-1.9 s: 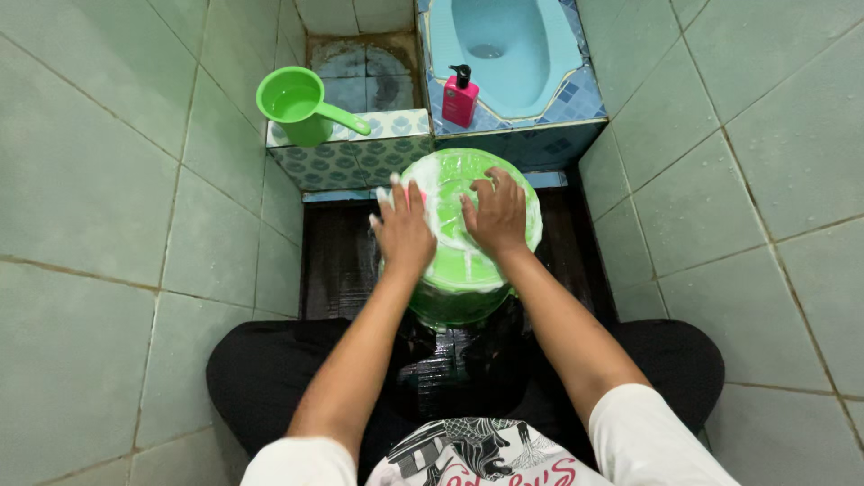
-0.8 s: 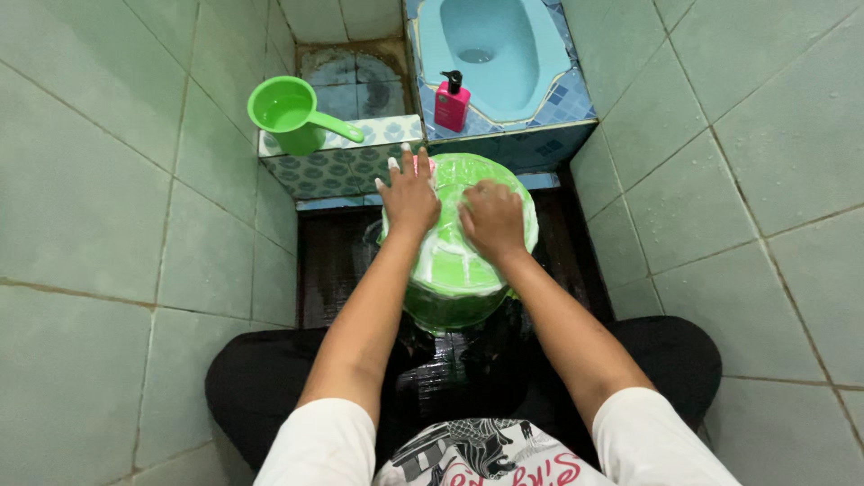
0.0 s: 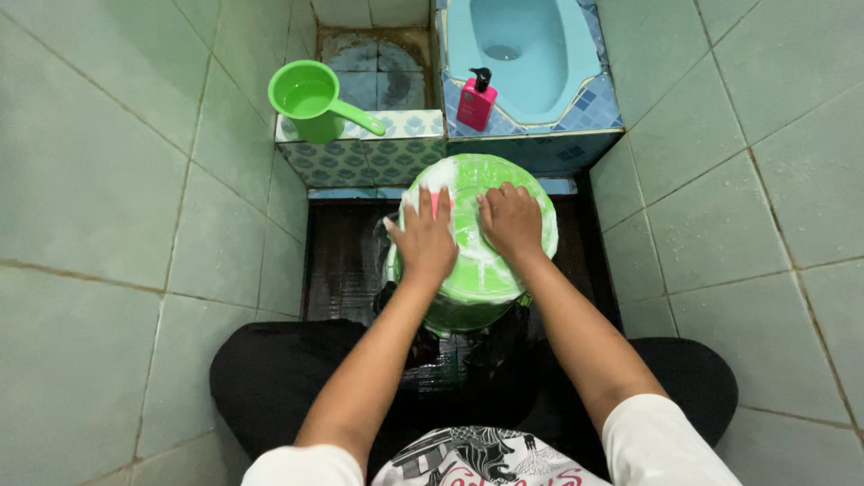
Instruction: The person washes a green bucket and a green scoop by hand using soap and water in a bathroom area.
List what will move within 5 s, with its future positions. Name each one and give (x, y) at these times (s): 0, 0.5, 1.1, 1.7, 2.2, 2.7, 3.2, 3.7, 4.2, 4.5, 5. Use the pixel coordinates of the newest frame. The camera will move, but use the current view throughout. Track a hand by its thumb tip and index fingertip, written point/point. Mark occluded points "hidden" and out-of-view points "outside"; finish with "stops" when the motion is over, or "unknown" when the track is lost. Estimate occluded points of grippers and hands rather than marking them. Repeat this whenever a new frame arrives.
pink sponge: (432, 207) (428, 229) (436, 181) (439, 175) (431, 214) (435, 216) (447, 178) (433, 227) (436, 175) (432, 203) (439, 195)
left hand: (444, 226)/(441, 188) (439, 255)/(440, 212) (440, 207)/(437, 166) (453, 194)/(444, 156) (438, 237)/(431, 194) (443, 237)/(437, 196) (460, 194)/(451, 159) (442, 248)/(431, 211) (445, 189)/(437, 154) (441, 227)/(432, 188) (447, 212)/(436, 175)
right hand: (479, 199)/(490, 205) (477, 201)/(489, 206) (477, 203)/(491, 206) (479, 206)/(490, 202) (479, 208)/(491, 192) (476, 208)/(492, 188) (477, 211)/(488, 207) (479, 205)/(490, 190) (474, 216)/(487, 210) (471, 205)/(488, 208) (475, 204)/(485, 205)

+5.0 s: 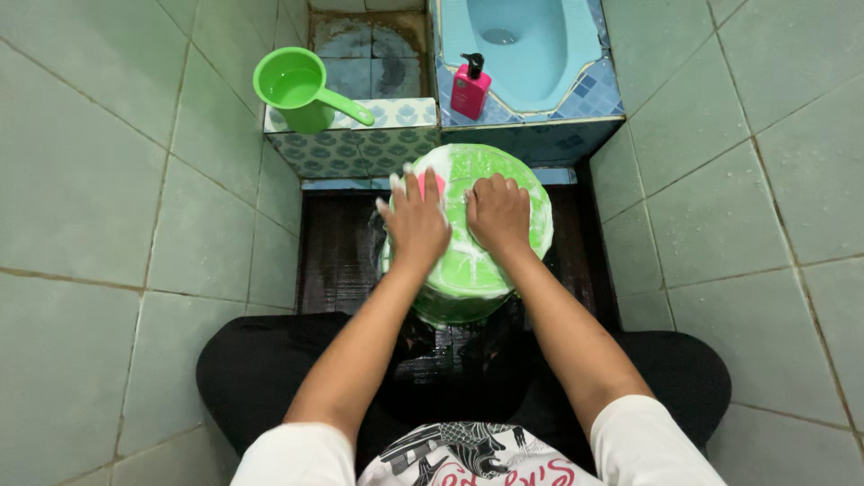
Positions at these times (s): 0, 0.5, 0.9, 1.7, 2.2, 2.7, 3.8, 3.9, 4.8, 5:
pink sponge: (429, 186) (431, 229) (425, 160) (437, 155) (424, 221) (441, 166) (418, 223) (416, 221) (439, 150) (436, 153)
left hand: (438, 204)/(426, 165) (436, 256)/(426, 214) (432, 181)/(421, 143) (444, 178)/(438, 138) (431, 248)/(423, 210) (435, 188)/(447, 148) (418, 253)/(420, 207) (423, 248)/(417, 206) (437, 179)/(450, 134) (433, 179)/(445, 136)
right hand: (466, 195)/(477, 196) (471, 194)/(483, 173) (468, 196)/(481, 188) (467, 195)/(480, 196) (470, 212)/(482, 197) (479, 227)/(490, 215) (477, 227)/(488, 225) (477, 228)/(493, 213) (460, 249)/(472, 204) (463, 266)/(484, 209)

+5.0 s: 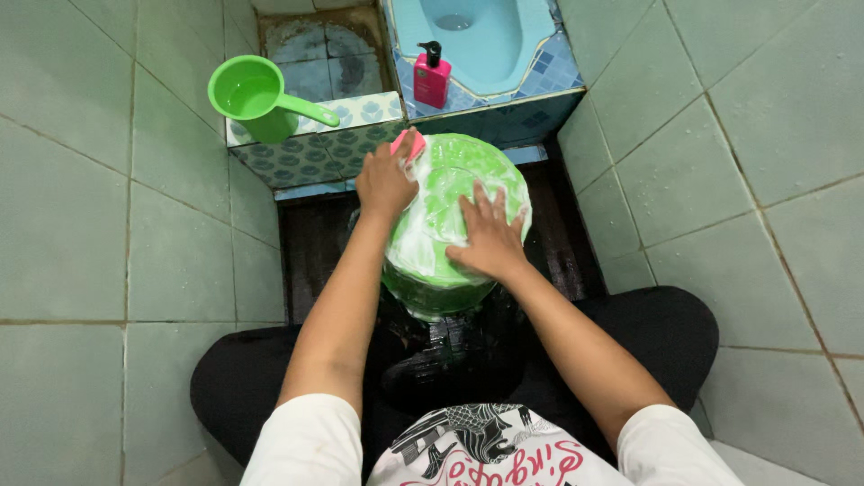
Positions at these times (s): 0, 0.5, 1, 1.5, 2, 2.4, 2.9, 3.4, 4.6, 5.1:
green plastic bucket: (452, 223) (441, 245) (427, 241) (429, 251) (408, 235) (436, 247) (438, 243) stops
pink sponge: (408, 146) (372, 173) (353, 174) (352, 188) (323, 179) (383, 223) (387, 195) (387, 231) (386, 161) (394, 230)
left hand: (408, 172)/(414, 128) (379, 192)/(371, 155) (359, 197)/(349, 157) (360, 215)/(347, 168) (334, 206)/(314, 166) (400, 253)/(369, 206) (399, 211)/(383, 173) (402, 240)/(380, 208) (403, 187)/(388, 148) (416, 247)/(396, 213)
right hand: (450, 255)/(463, 196) (451, 275)/(428, 214) (434, 254)/(399, 198) (445, 278)/(439, 210) (431, 244)/(460, 183) (483, 240)/(480, 183) (439, 228)/(446, 195) (430, 211)/(442, 184) (437, 198)/(445, 176) (434, 214)/(449, 209)

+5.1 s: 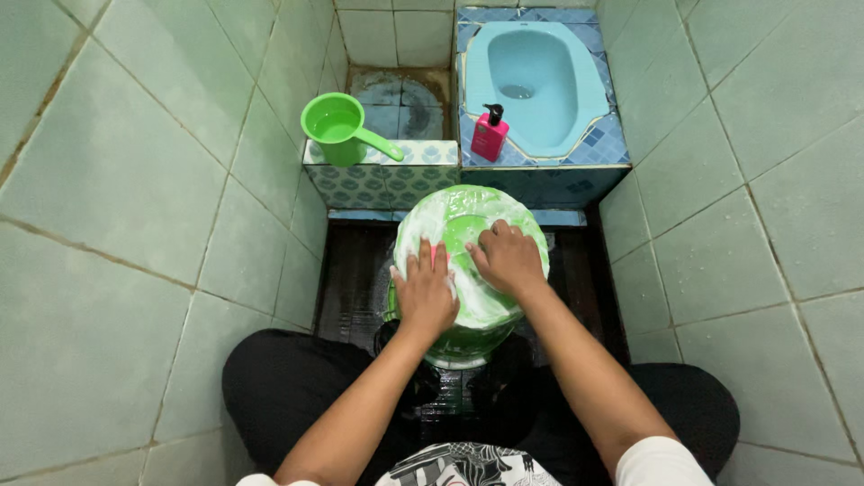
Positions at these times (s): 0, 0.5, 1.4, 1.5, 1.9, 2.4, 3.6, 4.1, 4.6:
pink sponge: (433, 257) (441, 189) (432, 239) (433, 227) (439, 184) (433, 259) (432, 256) (441, 205) (430, 231)
left hand: (450, 275)/(438, 242) (451, 202)/(443, 174) (450, 258)/(437, 222) (450, 245)/(438, 210) (450, 207)/(447, 171) (450, 295)/(440, 244) (448, 280)/(437, 240) (454, 224)/(446, 189) (442, 253)/(436, 215)
right hand: (472, 249)/(486, 247) (472, 224)/(488, 231) (468, 230)/(484, 233) (468, 234)/(485, 237) (470, 222)/(484, 204) (475, 249)/(488, 253) (478, 253)/(498, 260) (472, 226)/(487, 233) (477, 240)/(490, 236)

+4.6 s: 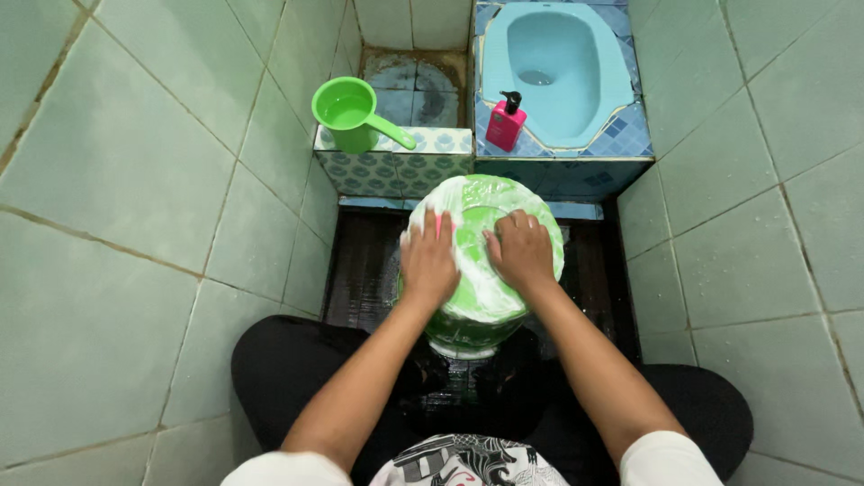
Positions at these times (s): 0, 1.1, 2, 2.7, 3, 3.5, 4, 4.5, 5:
pink sponge: (437, 225) (449, 204) (452, 173) (445, 257) (448, 188) (442, 246) (449, 183) (447, 255) (454, 208)
left hand: (449, 249)/(445, 210) (458, 222)/(452, 185) (460, 190)/(456, 155) (453, 283)/(449, 240) (455, 215)/(453, 175) (450, 276)/(442, 231) (459, 209)/(453, 171) (460, 280)/(452, 241) (456, 233)/(457, 195)
right hand: (486, 236)/(499, 232) (493, 227)/(504, 223) (484, 231)/(497, 217) (490, 234)/(508, 215) (485, 230)/(497, 216) (477, 237)/(492, 228) (485, 229)/(499, 209) stops

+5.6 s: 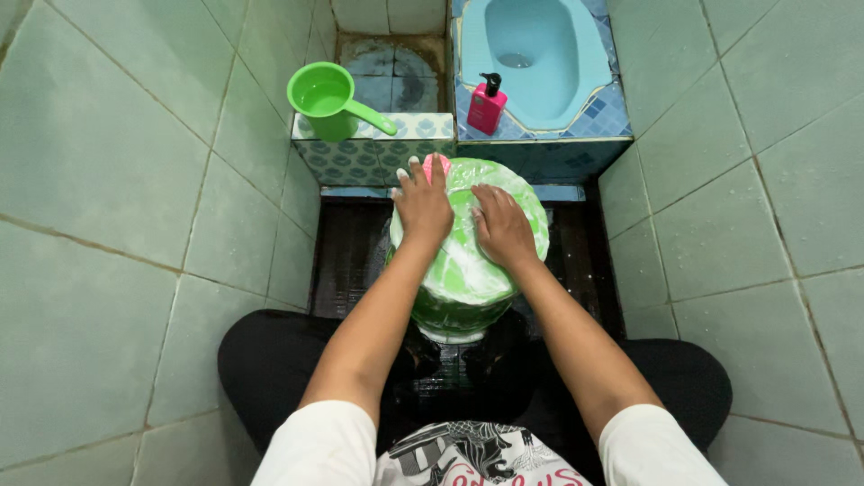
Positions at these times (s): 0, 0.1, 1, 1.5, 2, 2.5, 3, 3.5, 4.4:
green plastic bucket: (467, 248) (466, 248) (467, 248) (467, 244) (468, 243) (468, 244) (469, 244) (465, 260) (506, 257)
pink sponge: (436, 167) (435, 188) (432, 240) (441, 165) (424, 204) (426, 223) (436, 157) (425, 239) (446, 194)
left hand: (440, 193)/(433, 155) (438, 212)/(432, 175) (428, 274)/(426, 228) (448, 188)/(440, 152) (423, 227)/(419, 189) (427, 249)/(420, 212) (440, 176)/(430, 142) (422, 273)/(416, 227) (446, 222)/(431, 184)
right hand: (475, 212)/(475, 188) (475, 212)/(474, 189) (473, 213)/(474, 198) (472, 210)/(474, 198) (470, 210)/(474, 200) (474, 210)/(476, 205) (471, 212)/(478, 199) (457, 275)/(466, 226) (552, 280)/(527, 234)

